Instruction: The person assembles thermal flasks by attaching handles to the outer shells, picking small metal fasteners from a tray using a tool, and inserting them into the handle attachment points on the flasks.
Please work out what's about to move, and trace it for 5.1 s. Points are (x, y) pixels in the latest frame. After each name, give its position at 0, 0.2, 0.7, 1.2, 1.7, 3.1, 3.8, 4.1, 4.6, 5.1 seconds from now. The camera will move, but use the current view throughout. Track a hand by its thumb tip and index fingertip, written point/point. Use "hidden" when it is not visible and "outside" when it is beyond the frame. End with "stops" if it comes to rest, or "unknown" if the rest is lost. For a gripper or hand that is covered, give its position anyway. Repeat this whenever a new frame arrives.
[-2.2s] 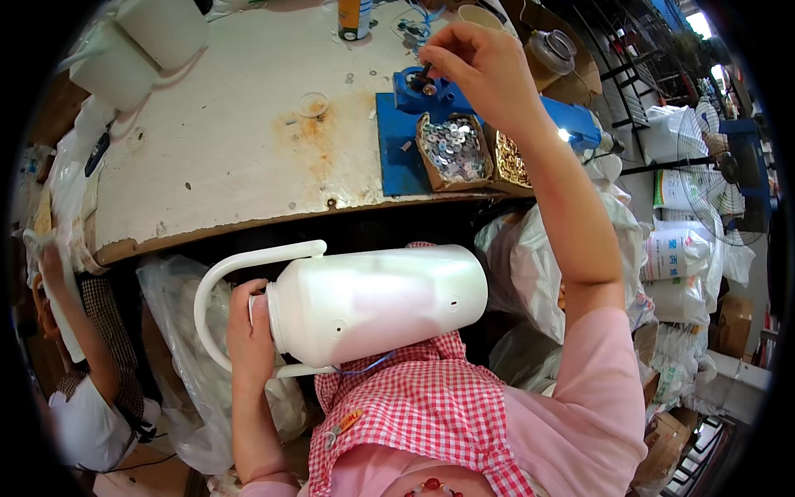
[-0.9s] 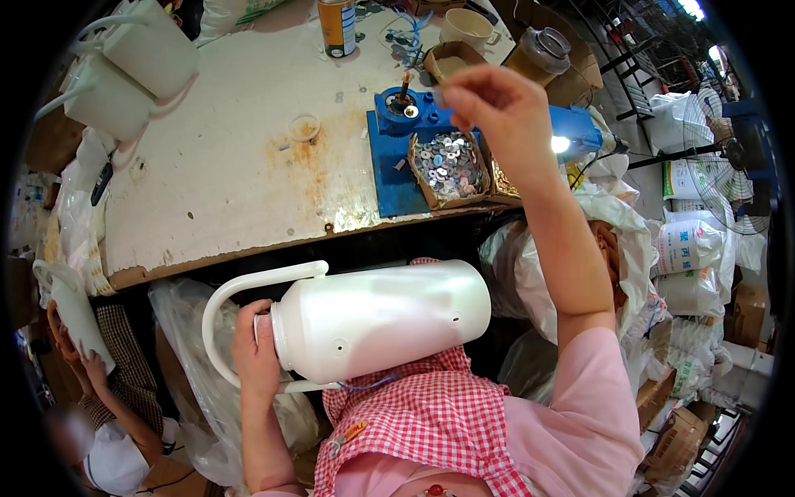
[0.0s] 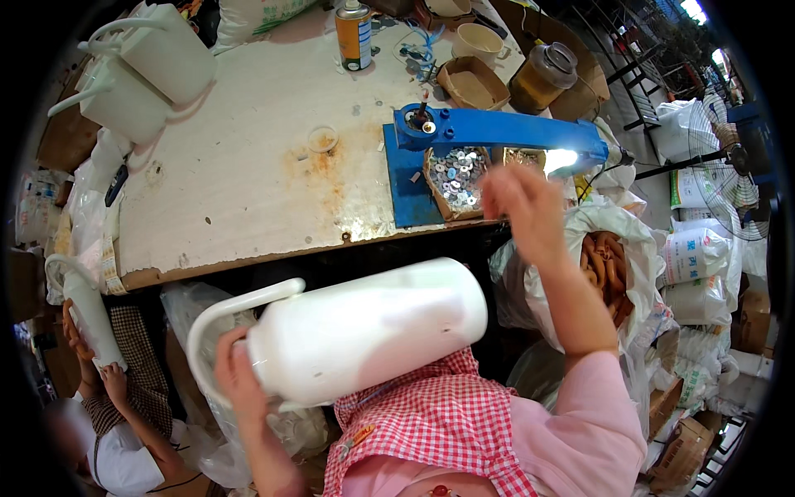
white flask shell with carry handle: (366, 331) (295, 313) (401, 130) (465, 133) (474, 134) (482, 135) (493, 138) (456, 108) (450, 114) (456, 115)
blue plastic string: (323, 395) (307, 396) (324, 280) (431, 254) (467, 248) (412, 150) hidden hidden hidden hidden
left hand: (241, 346)/(245, 332) (163, 366)/(177, 349) (217, 129)/(242, 123) (319, 117)/(332, 119) (333, 120)/(342, 117) (437, 195)/(401, 181) (325, 135)/(307, 102) (329, 102)/(325, 90) (330, 102)/(322, 90) (330, 110)/(323, 90)
right hand: (489, 177)/(486, 198) (387, 291)/(369, 250) (538, 103)/(517, 94) (577, 118)/(562, 109) (585, 125)/(571, 114) (577, 110)/(560, 107) (586, 129)/(572, 125) (653, 215)/(639, 214) (585, 250)/(596, 238) (636, 271)/(645, 269)

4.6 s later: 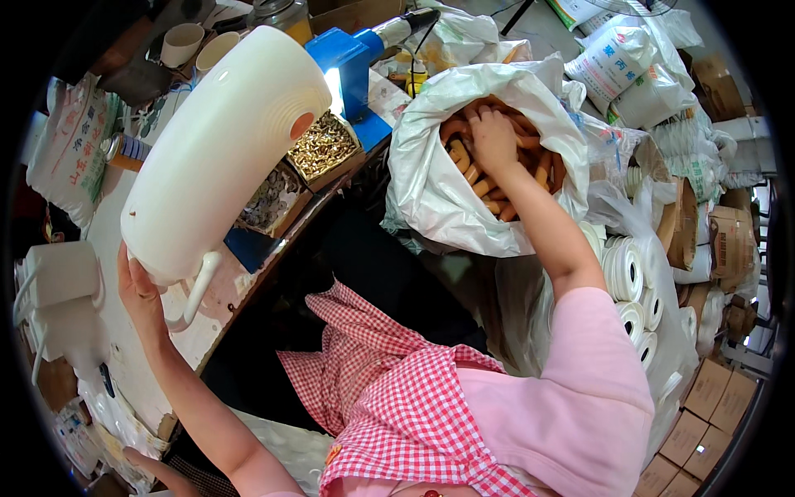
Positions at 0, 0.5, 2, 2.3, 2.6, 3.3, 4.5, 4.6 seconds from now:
white flask shell with carry handle: (221, 149) (226, 145) (199, 165) (187, 183) (168, 214) (167, 221) (209, 181) (195, 182)
curved orange handle: hidden (520, 128) (355, 268) (163, 145) (177, 151) (141, 155) (162, 151) (183, 129)
left hand: (129, 250)/(131, 233) (137, 251)/(133, 231) (160, 226)/(141, 210) (164, 226)/(145, 212) (157, 231)/(139, 216) (154, 236)/(135, 221) (175, 240)/(153, 221) (176, 241)/(151, 222)
right hand: (470, 132)/(470, 113) (508, 127)/(514, 117) (311, 249)/(298, 238) (130, 184)/(147, 155) (137, 160)/(154, 149) (147, 180)/(141, 155) (176, 112)/(161, 64) (221, 67)/(228, 13)

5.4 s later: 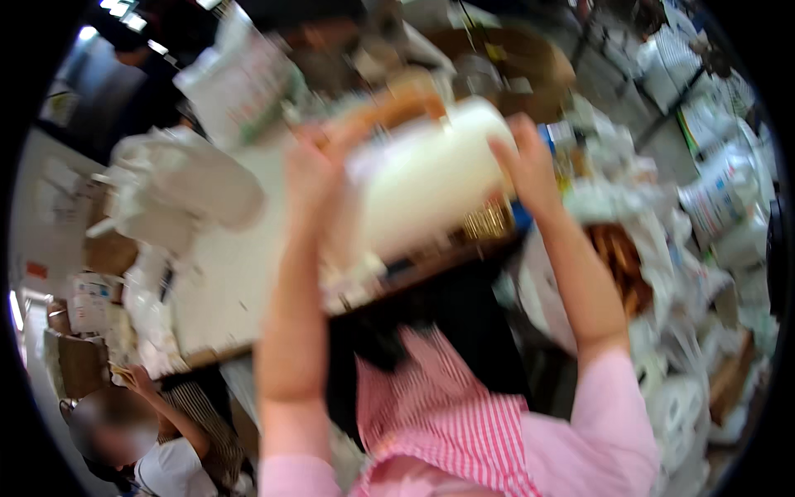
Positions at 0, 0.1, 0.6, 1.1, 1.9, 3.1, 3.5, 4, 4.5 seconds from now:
white flask shell with carry handle: (422, 176) (413, 180) (289, 341) (303, 344) (309, 344) (311, 344) (316, 343) (316, 343) (322, 345)
curved orange handle: (379, 109) (381, 92) (218, 324) (267, 328) (272, 337) (277, 346) (281, 344) (280, 346) (271, 350)
small brass rivet: hidden hidden hidden hidden (489, 187) (352, 182) (351, 183) (349, 187) hidden
left hand: (350, 110)/(340, 116) (337, 118)/(328, 121) (209, 354)/(205, 353) (260, 355)/(246, 345) (264, 367)/(246, 350) (266, 373)/(245, 356) (266, 373)/(246, 355) (264, 376)/(244, 357) (249, 380)/(233, 363)
right hand: (484, 122)/(492, 117) (497, 130)/(506, 124) (457, 199)/(459, 196) (471, 197)/(467, 185) (483, 192)/(482, 188) (355, 175)/(352, 174) (352, 175)/(347, 174) (353, 179)/(348, 177) (425, 220)/(423, 215)

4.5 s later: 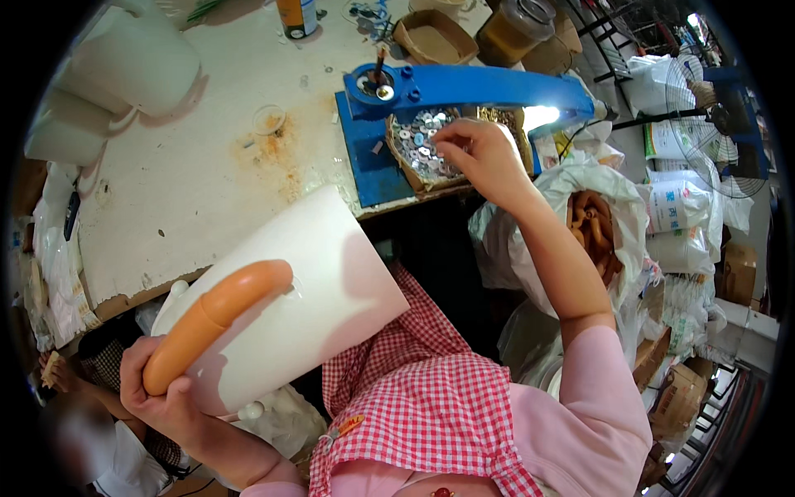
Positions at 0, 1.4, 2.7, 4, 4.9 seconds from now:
white flask shell with carry handle: (286, 302) (263, 286) (343, 110) (333, 113) (309, 142)
curved orange handle: (211, 314) (186, 293) (287, 34) (333, 40) (276, 32)
left hand: (190, 375)/(158, 342) (168, 358)/(143, 333) (256, 63)/(227, 62) (357, 56)/(309, 44) (305, 33)/(282, 36)
right hand: (440, 142)/(435, 134) (412, 153)/(405, 145) (437, 97)/(417, 84) (416, 86)/(391, 80) (440, 112)/(441, 88)

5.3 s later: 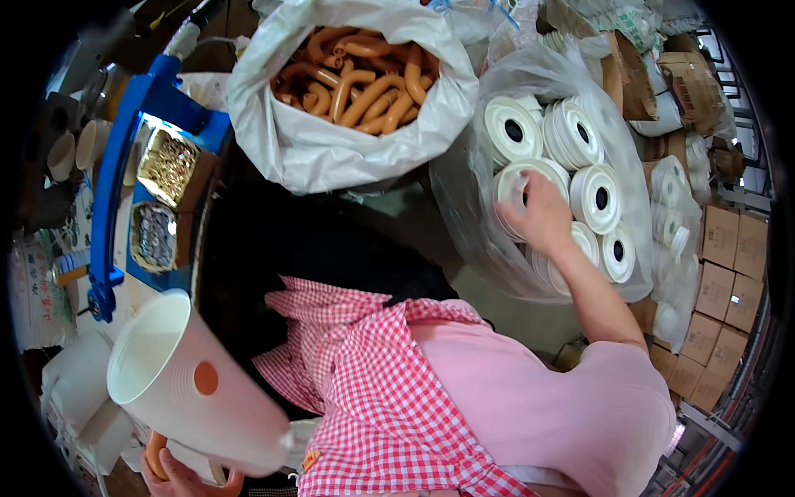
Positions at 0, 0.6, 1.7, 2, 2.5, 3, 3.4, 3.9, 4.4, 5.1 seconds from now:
white flask shell with carry handle: (199, 388) (248, 359) (207, 416) (223, 405) (237, 422) outside outside stops
white flask shell with carry handle: (77, 375) (77, 375) (77, 375) (77, 375) (77, 375) (77, 375) (77, 375) (91, 433) (282, 358) (284, 338)
curved orange handle: (159, 462) (214, 458) (261, 388) (277, 403) (272, 421) outside outside stops
round white flask base: (528, 196) (194, 235) (174, 312) (210, 295) (216, 305) (175, 472) stops
left hand: (156, 443)/(151, 427) (268, 405)/(243, 390) (297, 378)/(255, 374) (306, 384)/(272, 380) (301, 399)/(264, 387) (183, 484)/(180, 485) (155, 454)/(136, 454) unknown
right hand: (506, 188)/(521, 174) (310, 229)/(277, 169) (203, 300)/(204, 265) (87, 231)/(133, 208) (136, 184)/(142, 209) (200, 235)/(208, 244) (226, 248)/(233, 254) (211, 344)/(206, 335) (280, 288)/(286, 286) (193, 162)/(192, 156)

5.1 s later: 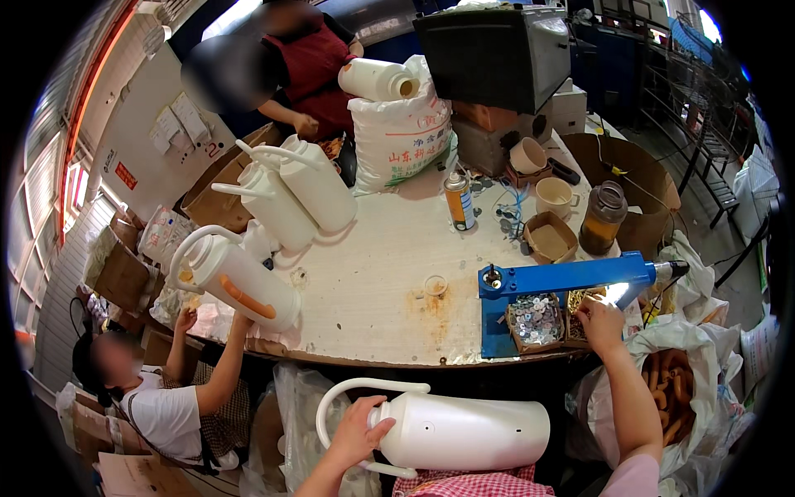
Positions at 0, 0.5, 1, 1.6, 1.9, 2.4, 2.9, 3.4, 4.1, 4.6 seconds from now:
white flask shell with carry handle: (462, 432) (469, 434) (471, 437) (476, 429) (473, 435) (461, 444) (465, 440) (472, 439) (403, 414) (470, 295)
small brass rivet: hidden (562, 300) (493, 267) (497, 267) (498, 267) hidden hidden hidden hidden hidden
small silver washer: hidden hidden hidden hidden hidden (536, 317) (537, 311) (499, 250) hidden hidden
left hand: (393, 420)/(382, 398) (396, 420)/(386, 398) (395, 425)/(385, 400) (403, 417)/(393, 396) (398, 418)/(390, 395) (391, 426)/(386, 397) (393, 413)/(388, 391) (397, 416)/(392, 393) (294, 400)/(304, 392) (347, 280)/(363, 275)
right hand: (581, 314)/(585, 311) (559, 303)/(566, 297) (495, 259)/(502, 255) (501, 263)/(503, 260) (499, 264)/(501, 261) (540, 315)/(541, 310) (540, 312)/(540, 309) (508, 258)/(511, 258) (504, 352)/(496, 344) (555, 261)/(550, 250)

